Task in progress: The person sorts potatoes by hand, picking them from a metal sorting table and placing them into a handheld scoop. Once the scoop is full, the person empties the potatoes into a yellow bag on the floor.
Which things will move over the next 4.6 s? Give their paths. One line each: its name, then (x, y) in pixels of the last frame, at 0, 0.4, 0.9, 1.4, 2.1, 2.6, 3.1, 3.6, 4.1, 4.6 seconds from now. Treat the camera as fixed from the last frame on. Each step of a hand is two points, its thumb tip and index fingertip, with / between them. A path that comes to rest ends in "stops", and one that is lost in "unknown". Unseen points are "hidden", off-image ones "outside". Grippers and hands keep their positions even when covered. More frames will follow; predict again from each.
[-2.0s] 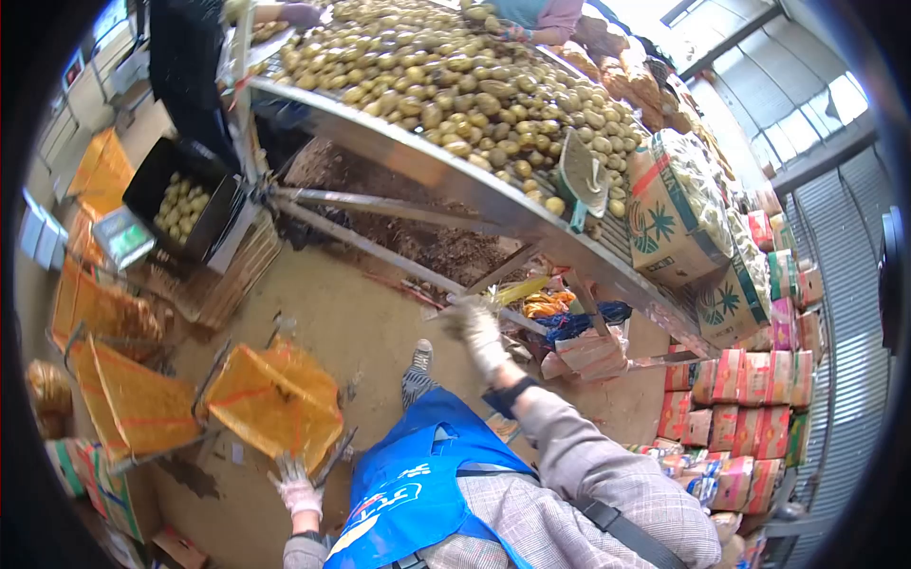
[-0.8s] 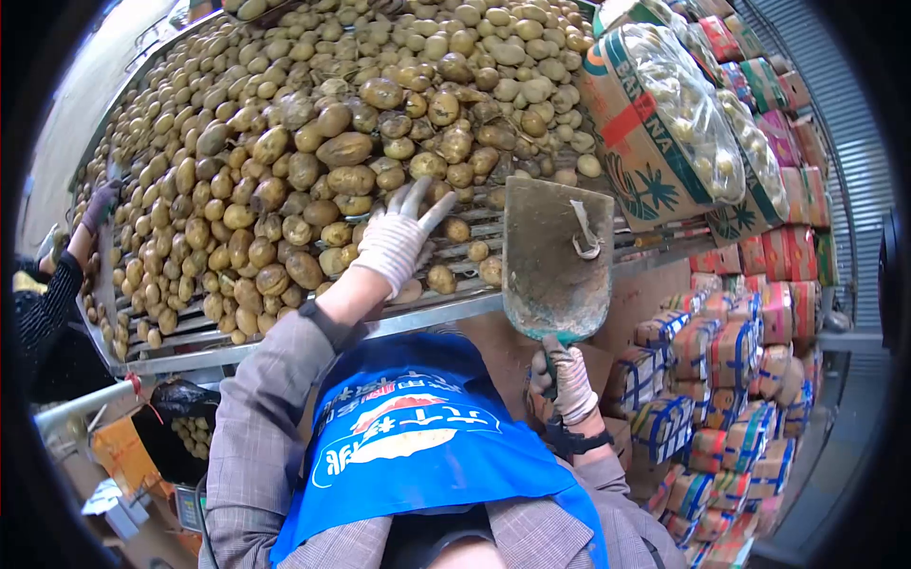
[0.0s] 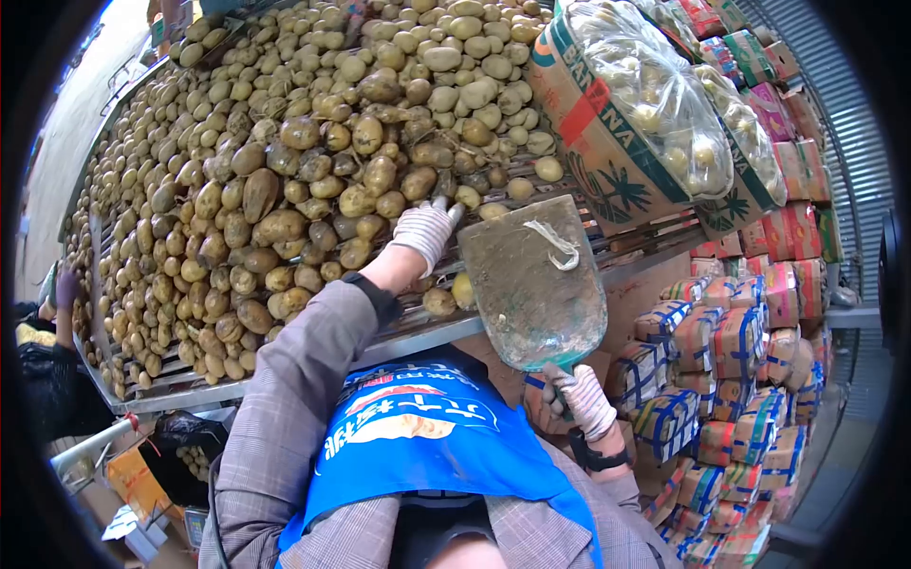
green handheld scoop: (535, 287) (542, 268) (537, 251) (611, 387) outside (547, 429) (491, 293) (484, 265) (491, 271) (470, 248)
oval brown potato: hidden (497, 225) (503, 256) (606, 372) outside (544, 411) (476, 279) (462, 256) (488, 309) (486, 302)
dark brown potato: hidden hidden hidden (490, 378) (573, 528) hidden hidden hidden hidden hidden
left hand: (436, 233)/(456, 205) (488, 233)/(488, 197) (457, 184)/(462, 160) (506, 357)/(504, 368) (577, 524)/(561, 511) (462, 373)/(482, 339) (449, 176)/(469, 165) (459, 157)/(469, 131) (483, 188)/(486, 174) (437, 156)/(450, 141)
right hand: (549, 368)/(546, 390) (557, 350)/(554, 372) (562, 325)/(556, 342) (587, 453)/(573, 460) outside (512, 492)/(498, 503) (485, 376)/(477, 403) (485, 354)/(479, 372) (499, 357)/(494, 376) (488, 334)/(487, 364)

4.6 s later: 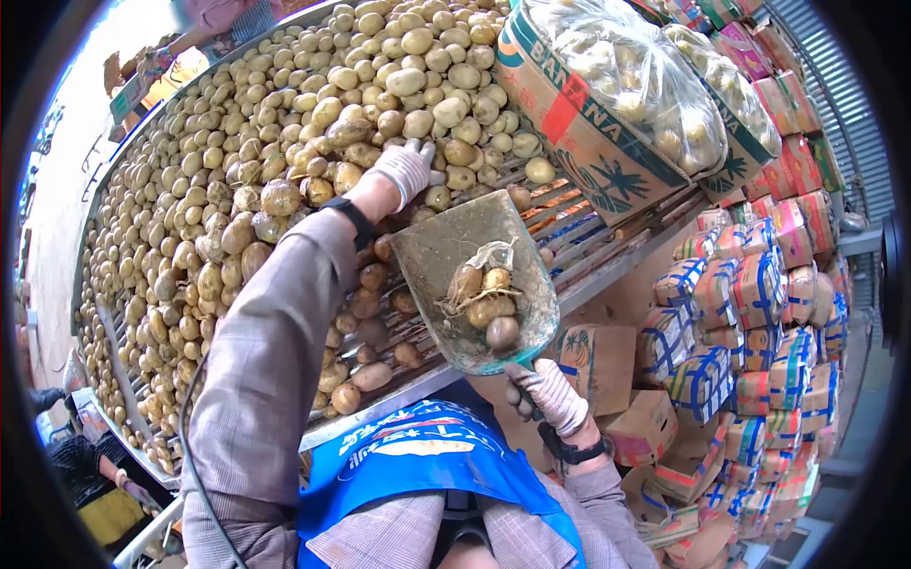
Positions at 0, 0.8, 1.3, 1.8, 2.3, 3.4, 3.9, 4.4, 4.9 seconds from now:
green handheld scoop: (477, 286) (507, 317) (472, 313) (463, 313) (472, 333) (480, 348) (500, 352) (489, 335) (450, 317)
oval brown potato: (503, 333) (533, 367) (489, 362) (487, 363) (481, 382) (501, 399) (514, 402) (508, 386) hidden
oval yellow potato: hidden hidden hidden hidden (450, 308) (431, 306) (465, 302) (443, 290) (396, 279)
left hand: (424, 185)/(434, 167) (414, 260)/(452, 230) (451, 285)/(476, 244) (365, 221)/(389, 199) (418, 338)/(441, 290) (396, 267)/(418, 236) (403, 284)/(405, 253) (447, 249)/(470, 207) (383, 218)/(381, 204)
right hand: (510, 364)/(514, 391) (548, 394)/(552, 407) (511, 386)/(519, 407) (504, 390)/(514, 414) (500, 410)/(505, 428) (516, 426)/(520, 445) (527, 431)/(531, 451) (520, 414)/(523, 435) (492, 398)/(501, 420)

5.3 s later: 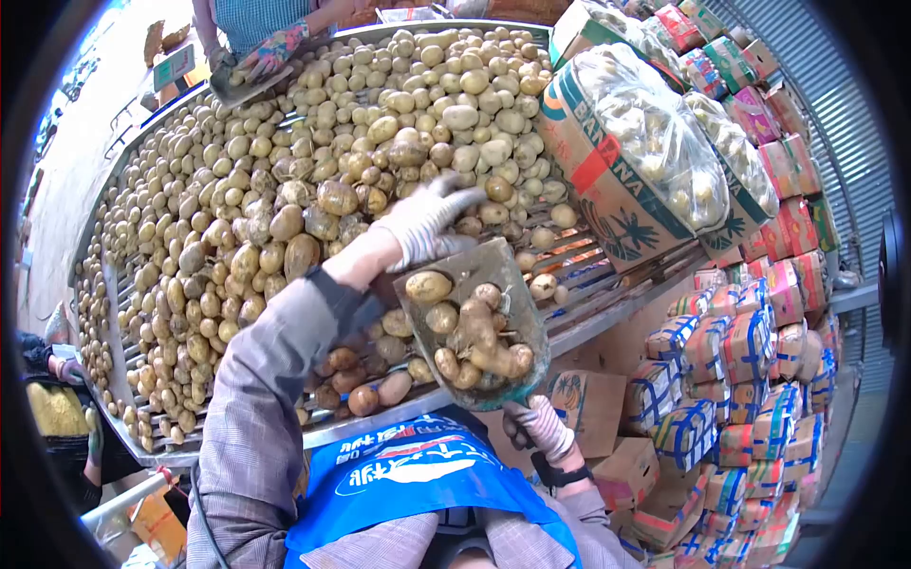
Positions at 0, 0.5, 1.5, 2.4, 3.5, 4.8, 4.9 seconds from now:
green handheld scoop: (474, 326) (465, 319) (454, 323) (408, 369) (426, 337) outside outside
oval yellow potato: (428, 286) (415, 281) (409, 282) (365, 330) hidden hidden hidden
long knobbly potato: (478, 324) (461, 321) (459, 327) (430, 378) (440, 335) hidden hidden
left hand: (457, 256)/(484, 205) (445, 217)/(452, 183) (381, 197)/(390, 169) (339, 257)/(370, 206) (348, 297)/(371, 236) outside outside
right hand: (506, 402)/(510, 423) (495, 394)/(498, 416) (487, 401)/(490, 420) (441, 451)/(447, 468) (465, 408)/(474, 430) outside/(395, 567) outside

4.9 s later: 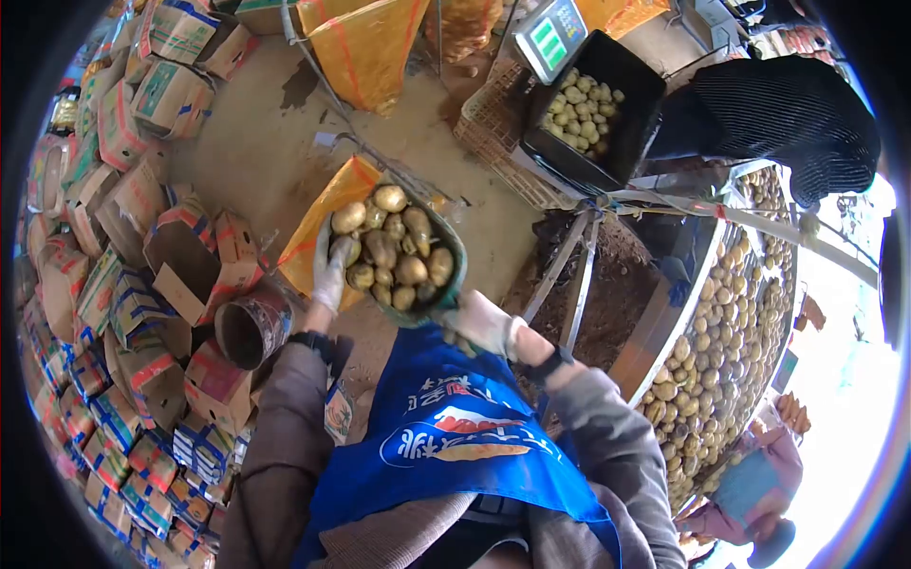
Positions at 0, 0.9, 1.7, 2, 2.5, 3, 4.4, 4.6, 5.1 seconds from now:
green handheld scoop: (393, 253) (388, 222) (556, 560) (553, 551) (538, 555) (554, 544) (559, 547) (560, 547) (568, 544)
small brown potato: hidden hidden hidden (588, 516) (535, 551) (565, 536) hidden hidden hidden
left hand: (348, 240)/(335, 220) (340, 218)/(348, 233) (582, 486)/(597, 491) (583, 521)/(599, 513) (571, 512)/(591, 506) (588, 537)/(601, 536) (592, 524)/(589, 529) (589, 539)/(591, 544) (617, 528)/(631, 532)
right hand: (435, 318)/(442, 329) (388, 298)/(428, 249) outside/(509, 568) (511, 565)/(505, 562) outside (514, 568)/(505, 568) (520, 568)/outside (521, 567)/(510, 568) (532, 562)/(521, 563)

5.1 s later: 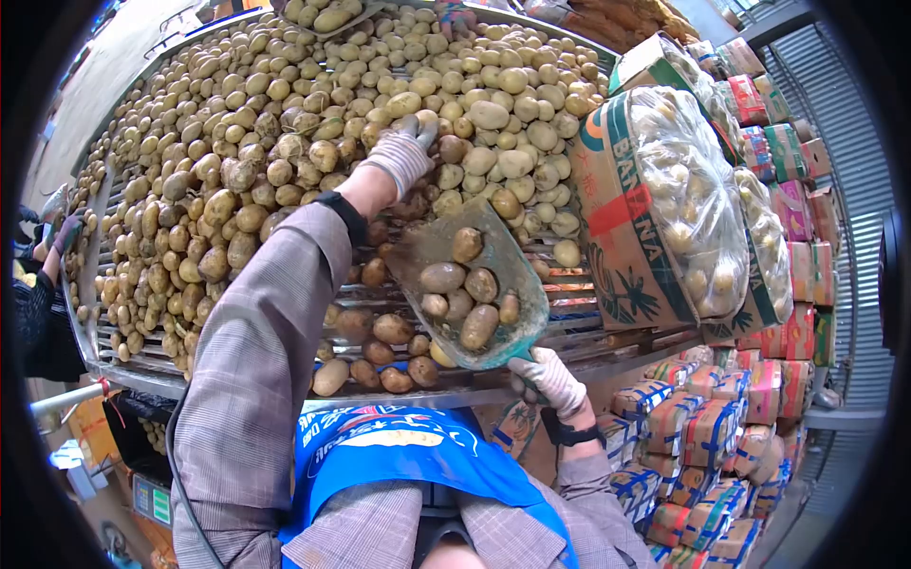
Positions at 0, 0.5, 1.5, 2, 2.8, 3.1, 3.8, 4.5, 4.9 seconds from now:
green handheld scoop: (470, 286) (466, 284) (476, 303) (458, 289) (467, 284) (477, 318) (417, 329) (387, 338) (373, 341)
large brown potato: hidden hidden (455, 261) (424, 257) (439, 246) (425, 261) (394, 298) (363, 295) (350, 297)
round golden potato: (505, 203) (505, 203) (492, 197) (470, 266) (514, 285) hidden hidden hidden hidden
potato with long root: hidden hidden hidden hidden hidden hidden (389, 257) (373, 258) (356, 258)
left hand: (430, 165)/(434, 123) (409, 173)/(397, 132) (485, 216)/(500, 188) (461, 199)/(461, 151) (443, 154)/(445, 116) (467, 321)/(485, 266) (300, 279)/(308, 235) (282, 280)/(293, 262) (296, 307)/(318, 260)
right hand: (511, 360)/(518, 378) (506, 358)/(509, 373) (517, 387)/(523, 405) (497, 378)/(497, 386) (499, 369)/(504, 385) (504, 402)/(511, 416) (463, 417)/(473, 427) (410, 438)/(424, 461) (400, 441)/(412, 463)

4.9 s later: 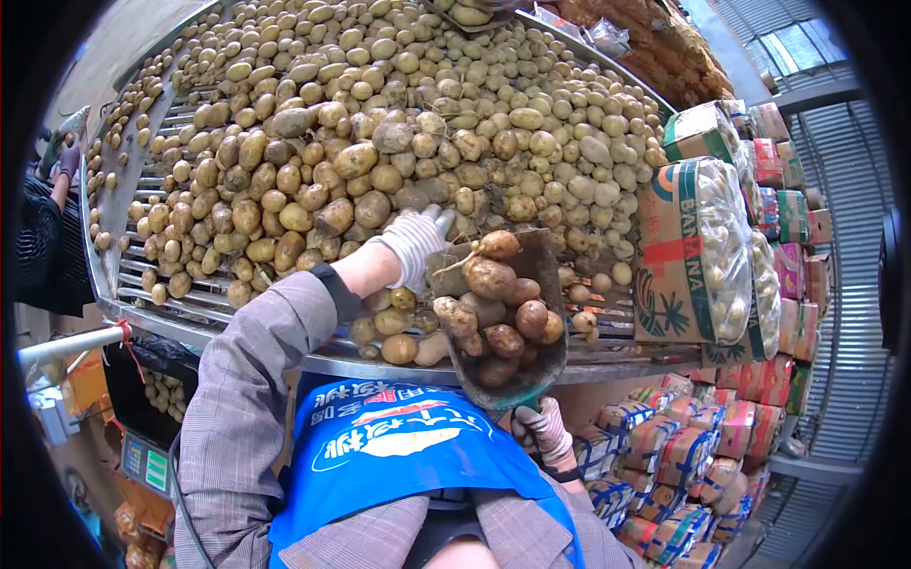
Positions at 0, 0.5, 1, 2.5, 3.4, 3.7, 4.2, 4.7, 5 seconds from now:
green handheld scoop: (501, 319) (522, 294) (383, 365) (501, 291) (549, 292) (529, 288) (533, 288) (555, 292) (563, 293)
handful of large potatoes: hidden (431, 229) (320, 471) hidden hidden hidden hidden hidden hidden
pair of small potatoes: hidden hidden hidden hidden (493, 269) (519, 303) (515, 303) (545, 313) (549, 315)
round brown potato: hidden hidden hidden hidden hidden hidden (518, 240) (539, 282) hidden
left hand: (421, 277)/(451, 238) (466, 273)/(435, 209) (382, 472)/(308, 466) (364, 399)/(332, 376) (497, 272)/(485, 242) (428, 236)/(447, 190) (508, 250)/(504, 201) (489, 324)/(485, 284) (531, 309)/(532, 266)
right hand: (518, 406)/(521, 428) (564, 376)/(567, 383) (486, 404)/(487, 398) (537, 382)/(533, 383) (584, 362)/(579, 364) (576, 355)/(574, 360) (577, 349)/(576, 357) (590, 354)/(589, 365) (591, 356)/(592, 368)

